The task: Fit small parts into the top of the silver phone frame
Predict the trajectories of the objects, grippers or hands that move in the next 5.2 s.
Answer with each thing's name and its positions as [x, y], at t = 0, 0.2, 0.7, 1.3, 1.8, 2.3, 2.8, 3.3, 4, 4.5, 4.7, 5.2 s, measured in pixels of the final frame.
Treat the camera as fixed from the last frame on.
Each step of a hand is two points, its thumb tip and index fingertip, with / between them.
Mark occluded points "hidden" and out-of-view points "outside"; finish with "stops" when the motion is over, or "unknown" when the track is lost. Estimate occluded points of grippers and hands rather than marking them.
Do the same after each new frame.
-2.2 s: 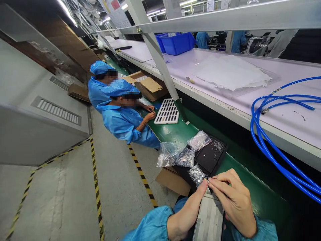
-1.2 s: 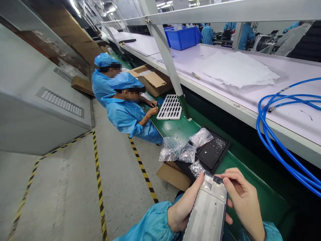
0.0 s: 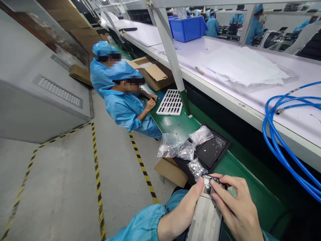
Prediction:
silver phone frame: [207, 213] [208, 212] [209, 214] [211, 221] [210, 224] [212, 226] [210, 223] [209, 220] [206, 215] [204, 218] [203, 219] [205, 224]
right hand: [220, 192]/[213, 181] [220, 193]/[212, 181] [218, 200]/[212, 184] [220, 207]/[215, 191] [221, 208]/[216, 192] [220, 211]/[219, 193] [216, 210]/[217, 189] [216, 206]/[215, 189] [204, 215]/[212, 184] [207, 209]/[211, 183] [207, 208]/[210, 182] [214, 209]/[214, 185]

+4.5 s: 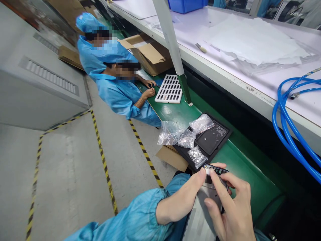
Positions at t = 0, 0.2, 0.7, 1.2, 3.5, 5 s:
silver phone frame: [205, 208] [204, 209] [206, 213] [208, 215] [207, 196] [202, 216]
left hand: [205, 165]/[225, 166] [205, 167]/[225, 167] [206, 169]/[226, 171] [207, 172]/[227, 173] unknown
right hand: [208, 198]/[213, 172] [208, 197]/[211, 171] [215, 198]/[217, 175] [217, 198]/[216, 175] [221, 185]/[211, 174] [206, 193]/[209, 175]

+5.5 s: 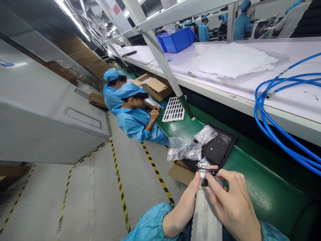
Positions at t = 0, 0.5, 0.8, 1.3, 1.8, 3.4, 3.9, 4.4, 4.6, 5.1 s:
silver phone frame: [206, 210] [207, 211] [209, 209] [209, 207] [209, 209] hidden hidden hidden hidden [138, 224]
right hand: [212, 186]/[207, 174] [214, 186]/[209, 174] [215, 188]/[210, 175] [214, 189]/[211, 173] [207, 200]/[208, 174] unknown

